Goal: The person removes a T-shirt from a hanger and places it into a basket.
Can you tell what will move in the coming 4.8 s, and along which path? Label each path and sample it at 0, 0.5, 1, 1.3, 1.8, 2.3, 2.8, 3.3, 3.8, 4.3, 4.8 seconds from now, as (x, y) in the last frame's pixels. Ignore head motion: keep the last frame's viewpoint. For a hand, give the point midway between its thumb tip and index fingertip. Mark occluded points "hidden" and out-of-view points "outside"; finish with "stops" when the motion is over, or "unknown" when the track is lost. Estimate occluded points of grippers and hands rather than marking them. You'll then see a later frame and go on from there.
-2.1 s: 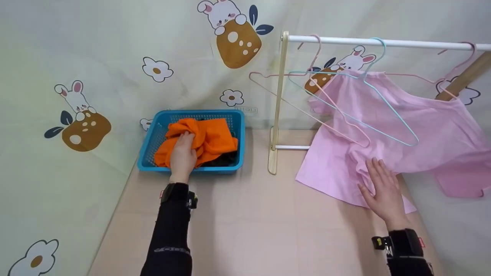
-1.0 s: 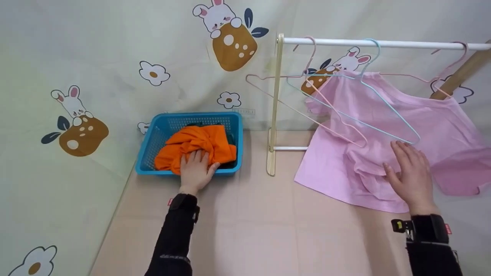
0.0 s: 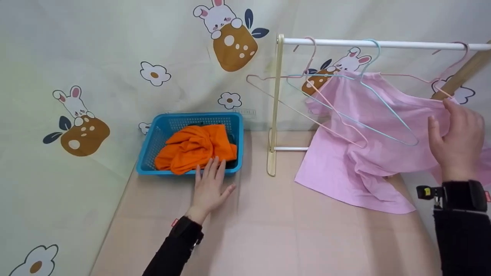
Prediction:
pink T-shirt: (392, 140) (392, 140) (392, 140) (389, 139) (389, 136) (388, 136) (372, 153) (364, 168) (349, 171) (331, 176) (319, 181)
pink wire hanger: (432, 92) (432, 92) (430, 91) (429, 90) (433, 85) (436, 88) (423, 128) (400, 154) (368, 173) (341, 187) (327, 190)
left hand: (227, 175) (245, 191) (255, 204) (258, 206) unknown
right hand: (436, 111) (439, 87) (439, 76) (435, 77) (437, 73) (443, 78) (430, 120) (411, 152) (376, 171) (345, 185) (331, 188)

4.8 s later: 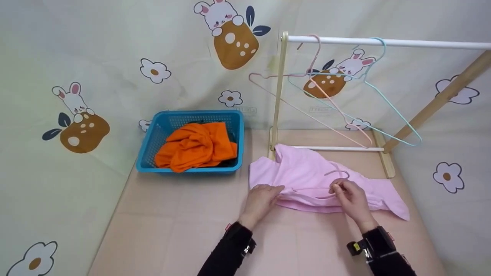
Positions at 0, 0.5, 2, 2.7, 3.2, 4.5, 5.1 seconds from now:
pink T-shirt: (318, 182) (316, 182) (315, 184) (311, 182) (307, 181) (318, 186) (318, 186)
pink wire hanger: (326, 192) (337, 184) (332, 176) (320, 162) (318, 147) (386, 115) (392, 108)
left hand: (279, 192) (265, 187) (264, 190) (269, 193) (269, 199) (265, 189) (260, 182)
right hand: (331, 190) (346, 182) (350, 175) (337, 162) (335, 154) (427, 120) (423, 115)

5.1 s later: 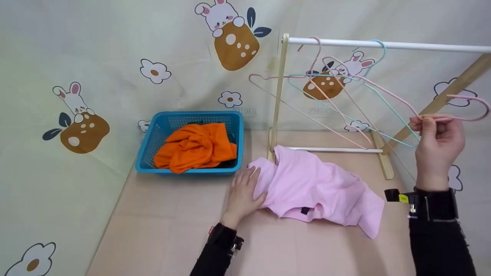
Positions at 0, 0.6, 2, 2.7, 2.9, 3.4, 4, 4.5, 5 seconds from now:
pink T-shirt: (318, 187) (318, 187) (318, 187) (316, 187) (316, 187) (314, 192) (302, 197) (258, 165) (208, 131)
pink wire hanger: (391, 110) (359, 91) (346, 97) stops
left hand: (260, 182) (268, 183) (301, 199) (292, 203) (291, 204) (283, 200) (270, 183) (236, 145) (177, 110)
right hand: (422, 117) (379, 80) (365, 90) (379, 125) (379, 134) (381, 166) (361, 183) (355, 180) (351, 182)

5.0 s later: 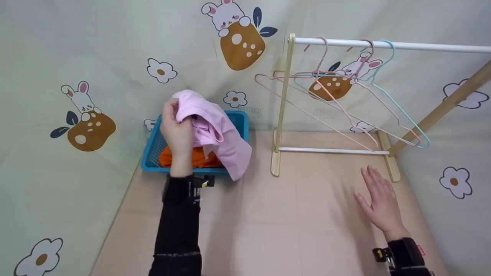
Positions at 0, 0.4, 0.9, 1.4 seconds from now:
pink T-shirt: (213, 130) (197, 125) (202, 132) (202, 134)
left hand: (183, 109) (162, 105) (199, 132) (213, 147)
right hand: (356, 184) (353, 185) (349, 186) (345, 187)

